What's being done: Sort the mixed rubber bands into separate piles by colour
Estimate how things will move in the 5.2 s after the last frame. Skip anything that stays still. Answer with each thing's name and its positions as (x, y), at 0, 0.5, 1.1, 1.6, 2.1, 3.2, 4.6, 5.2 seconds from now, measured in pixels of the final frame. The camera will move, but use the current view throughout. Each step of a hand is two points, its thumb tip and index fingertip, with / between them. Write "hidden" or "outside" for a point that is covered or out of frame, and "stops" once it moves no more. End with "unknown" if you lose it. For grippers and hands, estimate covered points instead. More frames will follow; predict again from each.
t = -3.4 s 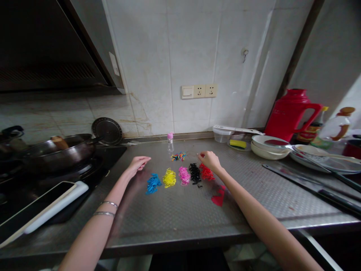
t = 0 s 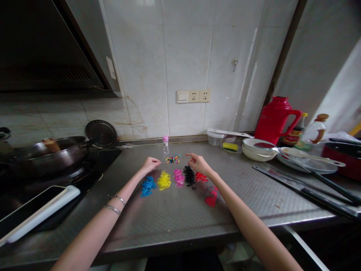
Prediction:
yellow rubber band: hidden (169, 161) (168, 162) (164, 174) hidden hidden hidden hidden
left hand: (161, 163)/(161, 164) (169, 163)/(168, 164) (169, 163)/(169, 163) (165, 175)/(165, 175) (161, 168)/(162, 167) (159, 168)/(161, 164) (166, 160)/(165, 161) (164, 160)/(164, 161)
right hand: (191, 163)/(186, 156) (191, 164)/(185, 158) (191, 164)/(186, 159) (192, 163)/(187, 160) (184, 162)/(181, 161) (183, 160)/(183, 161) stops

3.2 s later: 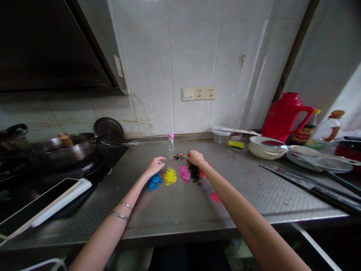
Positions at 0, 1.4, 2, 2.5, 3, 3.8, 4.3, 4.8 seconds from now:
yellow rubber band: hidden (172, 156) (170, 157) (169, 169) hidden hidden hidden hidden
blue rubber band: hidden hidden hidden hidden hidden (184, 157) (164, 163) hidden
left hand: (165, 164)/(167, 160) (171, 157)/(170, 157) (169, 156)/(170, 158) (169, 168)/(170, 169) (165, 161)/(165, 162) (158, 159)/(158, 161) stops
right hand: (189, 157)/(189, 158) (190, 156)/(186, 155) (191, 156)/(188, 155) (191, 156)/(188, 155) (191, 158)/(188, 156) (187, 156)/(184, 153) (168, 164)/(163, 161) (170, 167)/(165, 164)

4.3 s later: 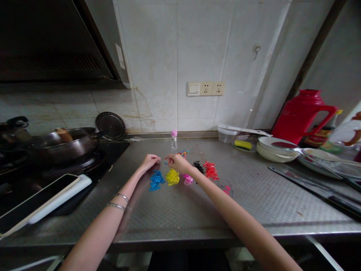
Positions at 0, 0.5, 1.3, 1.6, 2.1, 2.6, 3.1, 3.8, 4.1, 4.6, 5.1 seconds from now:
red rubber band: hidden hidden hidden (177, 156) (179, 154) (210, 165) hidden hidden hidden hidden hidden
left hand: (161, 159)/(160, 162) (161, 159)/(160, 162) (177, 158)/(176, 159) (177, 157)/(177, 159) (180, 154)/(180, 156) (210, 166)/(210, 167) (171, 150)/(171, 153) (160, 151)/(161, 154) stops
right hand: (171, 163)/(165, 160) (173, 166)/(167, 163) (210, 156)/(206, 154) (211, 157)/(207, 154) (211, 156)/(208, 153) (214, 155)/(212, 154) (213, 156)/(210, 154) (201, 157)/(198, 155) (191, 154)/(188, 153) (187, 155)/(185, 155) (190, 152)/(189, 152)

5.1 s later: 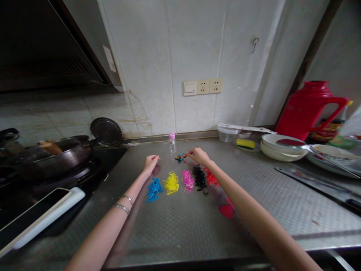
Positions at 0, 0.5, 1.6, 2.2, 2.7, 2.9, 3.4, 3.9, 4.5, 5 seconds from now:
red rubber band: (187, 155) (204, 162) hidden hidden hidden hidden hidden hidden hidden hidden
red rubber band: hidden hidden hidden (186, 159) (201, 162) (210, 169) hidden hidden hidden hidden
left hand: (158, 157)/(160, 160) (158, 158)/(160, 161) (186, 163)/(186, 164) (187, 160)/(188, 161) (202, 161)/(202, 162) (210, 168)/(211, 168) (181, 155)/(181, 158) (170, 153)/(171, 157) stops
right hand: (189, 155)/(189, 156) (208, 161)/(206, 162) (215, 163)/(212, 163) (215, 163)/(212, 163) (216, 162)/(213, 162) (216, 162)/(212, 160) (212, 162)/(206, 160) (211, 161)/(205, 160) (182, 167)/(174, 167) (189, 161)/(182, 159)

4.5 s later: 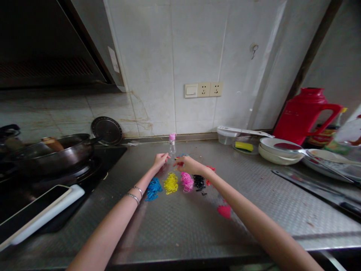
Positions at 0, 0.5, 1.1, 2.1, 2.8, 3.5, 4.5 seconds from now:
blue rubber band: hidden hidden hidden (176, 161) (171, 161) (154, 175) hidden
left hand: (168, 154)/(170, 159) (169, 155)/(170, 159) (169, 156)/(170, 159) (176, 162)/(175, 164) (171, 162)/(171, 163) (155, 171)/(154, 174) (149, 159)/(149, 166)
right hand: (181, 167)/(173, 167) (188, 161)/(182, 160) (186, 159)/(181, 159) (196, 165)/(188, 160) (199, 165)/(193, 162) (190, 161)/(186, 159) (184, 159)/(184, 159)

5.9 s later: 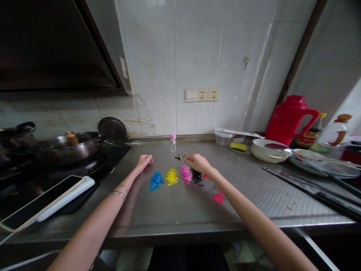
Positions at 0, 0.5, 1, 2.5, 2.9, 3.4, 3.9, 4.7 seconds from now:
blue rubber band: hidden hidden (185, 157) (159, 172) hidden hidden hidden hidden
left hand: (152, 156)/(152, 161) (166, 154)/(165, 157) (183, 158)/(185, 157) (160, 170)/(159, 171) (157, 154)/(156, 160) (155, 154)/(156, 160) stops
right hand: (185, 160)/(186, 162) (203, 158)/(205, 162) (204, 161)/(205, 163) (208, 163)/(208, 165) (209, 163)/(208, 165) (202, 161)/(201, 163) (187, 157)/(186, 156) (182, 157)/(183, 158)

